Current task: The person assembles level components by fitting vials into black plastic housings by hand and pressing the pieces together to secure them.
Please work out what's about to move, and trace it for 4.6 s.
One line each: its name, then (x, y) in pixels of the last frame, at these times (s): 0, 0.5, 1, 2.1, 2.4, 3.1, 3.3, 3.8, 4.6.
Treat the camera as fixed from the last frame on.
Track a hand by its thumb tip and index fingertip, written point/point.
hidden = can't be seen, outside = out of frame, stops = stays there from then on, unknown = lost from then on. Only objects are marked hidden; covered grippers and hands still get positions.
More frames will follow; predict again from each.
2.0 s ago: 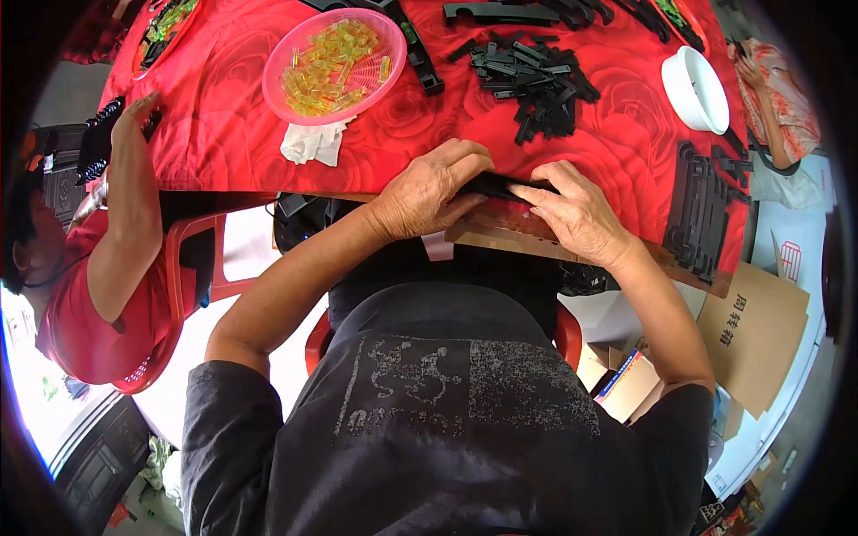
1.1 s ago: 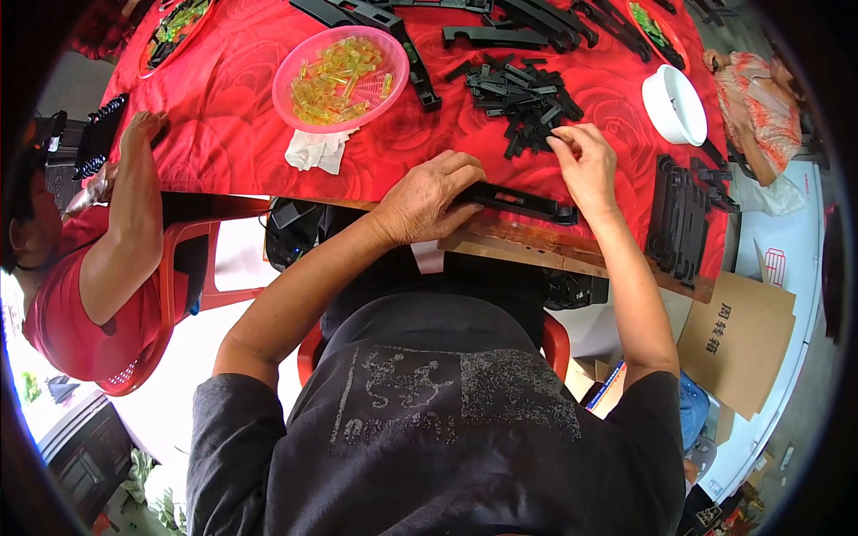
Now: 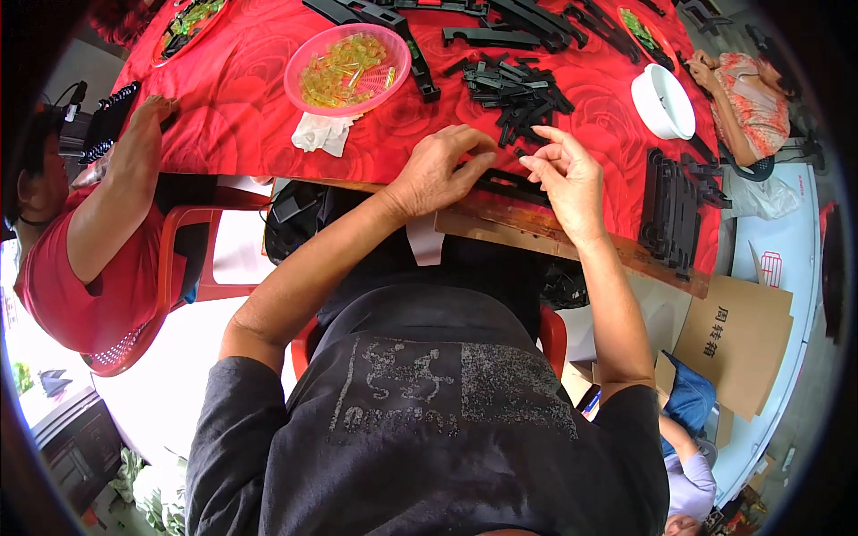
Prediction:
long black plastic level housing: (501, 184) (501, 184) (507, 184) (506, 200) (512, 207) (514, 208) (514, 209) (514, 209) (514, 200)
small black plastic strip: (521, 153) (507, 174) hidden hidden hidden hidden hidden hidden hidden
left hand: (489, 159)/(490, 146) (494, 164)/(496, 163) (475, 168)/(479, 160) (488, 184)/(488, 167) (497, 195)/(492, 175) (498, 198)/(492, 179) (500, 200)/(493, 179) (498, 197)/(493, 179) (499, 190)/(501, 169)
right hand: (526, 160)/(531, 131) (506, 185)/(517, 148) (535, 197)/(541, 181) (527, 221)/(527, 185) (528, 234)/(527, 194) (533, 233)/(531, 192) (533, 233)/(530, 192) (530, 233)/(527, 192) (527, 211)/(516, 189)

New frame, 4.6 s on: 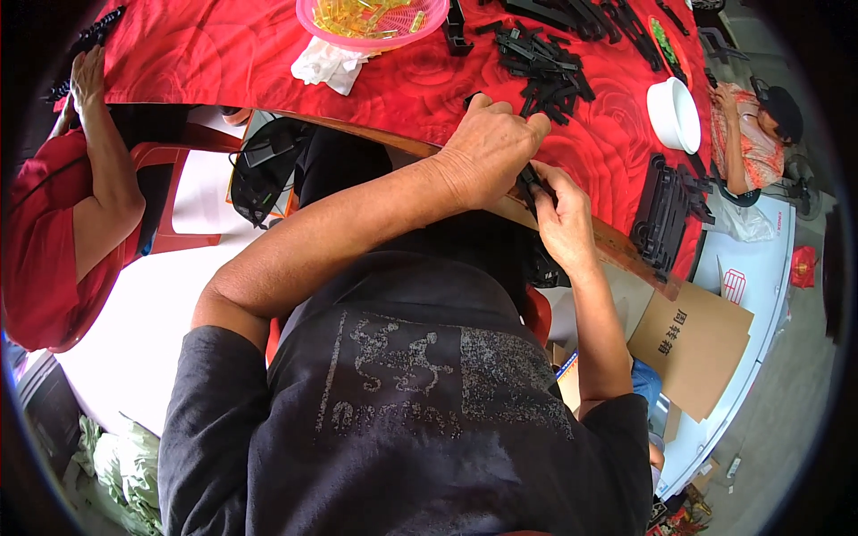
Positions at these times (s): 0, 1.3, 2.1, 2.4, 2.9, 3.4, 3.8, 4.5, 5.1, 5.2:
long black plastic level housing: (526, 174) (524, 131) (514, 118) (506, 113) (511, 110) (515, 125) (501, 129) (509, 155) (511, 163) (511, 163)
left hand: (515, 161)/(525, 141) (518, 148)/(515, 111) (511, 134)/(506, 118) (505, 135)/(500, 103) (509, 131)/(506, 119) (512, 130)/(513, 117) (496, 123)/(493, 112) (496, 140)/(496, 131) (497, 148)/(496, 140) (496, 148)/(495, 140)
right hand: (536, 188)/(530, 164) (535, 162)/(538, 154) (526, 158)/(532, 148) (519, 155)/(526, 143) (523, 151)/(528, 143) (513, 162)/(517, 157) (504, 168)/(506, 159) (514, 183)/(511, 173) stops

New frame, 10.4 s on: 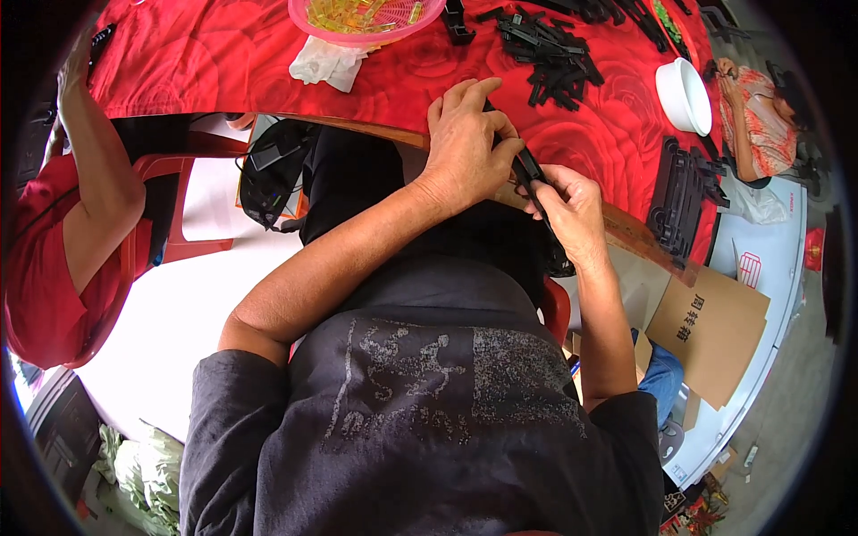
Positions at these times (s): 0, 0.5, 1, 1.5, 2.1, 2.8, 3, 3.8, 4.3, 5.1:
long black plastic level housing: (524, 165) (527, 171) (530, 175) (531, 175) (531, 131) (526, 118) (527, 118) (550, 114) (536, 111) (552, 118)
left hand: (515, 148)/(507, 141) (513, 155)/(508, 149) (515, 159)/(508, 152) (513, 162)/(507, 144) (524, 148)/(486, 103) (529, 127)/(511, 117) (528, 129)/(513, 120) (566, 194)/(554, 125) (572, 189)/(526, 124) (571, 160)/(546, 95)
right hand: (535, 184)/(522, 175) (532, 185)/(525, 184) (530, 182)/(529, 186) (525, 181)/(519, 188) (537, 158)/(533, 162) (507, 154)/(517, 152) (505, 156)/(519, 154) (528, 144)/(537, 149) (514, 148)/(527, 150) (531, 139)/(535, 156)

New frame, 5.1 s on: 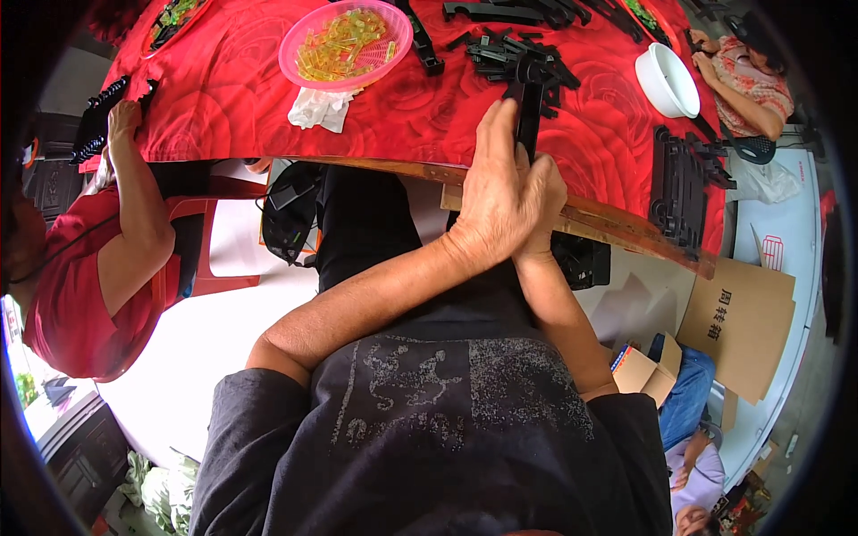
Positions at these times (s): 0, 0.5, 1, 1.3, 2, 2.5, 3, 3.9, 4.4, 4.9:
long black plastic level housing: (527, 129) (524, 127) (533, 119) (526, 114) (520, 115) (508, 116) (509, 122) (514, 131) (511, 144) (508, 191)
left hand: (547, 164)/(513, 107) (525, 133)/(517, 134) (533, 128)/(517, 132) (528, 120)/(512, 132) (521, 117)/(503, 121) (507, 116)/(492, 120) (506, 118)/(487, 106) (508, 138)/(497, 114) (508, 152)/(480, 99) (495, 184)/(498, 174)
right hand: (512, 152)/(520, 168) (498, 165)/(521, 157) (502, 164)/(524, 158) (498, 167)/(519, 159) (503, 164)/(511, 158) (499, 163)/(501, 163) (508, 159)/(507, 169) (509, 159)/(512, 170) (515, 169)/(518, 179) (517, 210)/(523, 214)

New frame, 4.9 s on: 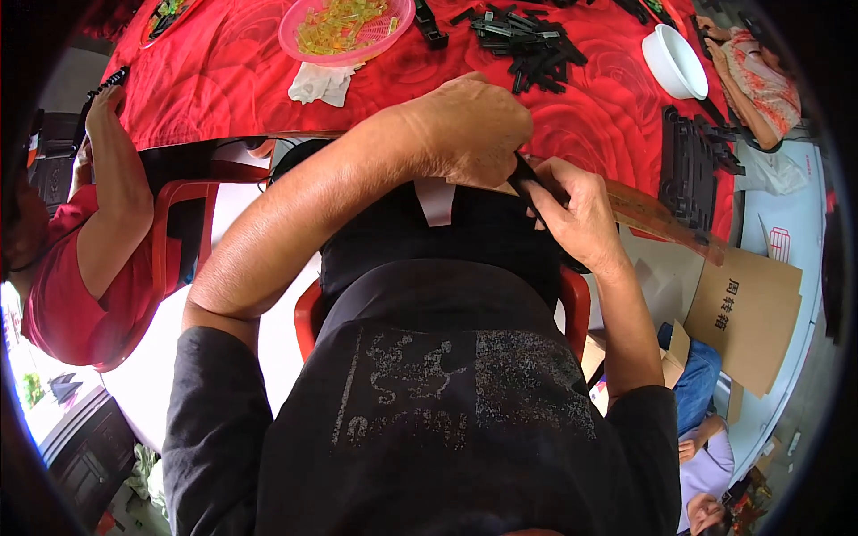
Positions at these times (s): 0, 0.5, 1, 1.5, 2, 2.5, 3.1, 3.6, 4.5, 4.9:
long black plastic level housing: (516, 163) (525, 182) (522, 195) (518, 203) (520, 215) (522, 220) (521, 216) (528, 222) (525, 225) (524, 229)
left hand: (502, 155)/(505, 146) (503, 177)/(513, 165) (515, 196)/(510, 189) (532, 225)/(511, 214) (535, 236)/(517, 220) (534, 237)/(521, 221) (520, 227)/(525, 217) (521, 229)/(521, 223) (519, 233)/(519, 229) (512, 236)/(516, 232)
right hand: (525, 183)/(531, 188) (542, 198)/(543, 198) (543, 207)/(539, 203) (539, 230)/(538, 213) (536, 249)/(540, 222) (544, 255)/(551, 218) (543, 251)/(546, 216) (555, 239)/(550, 231) (553, 239)/(544, 233) (551, 244)/(543, 239)

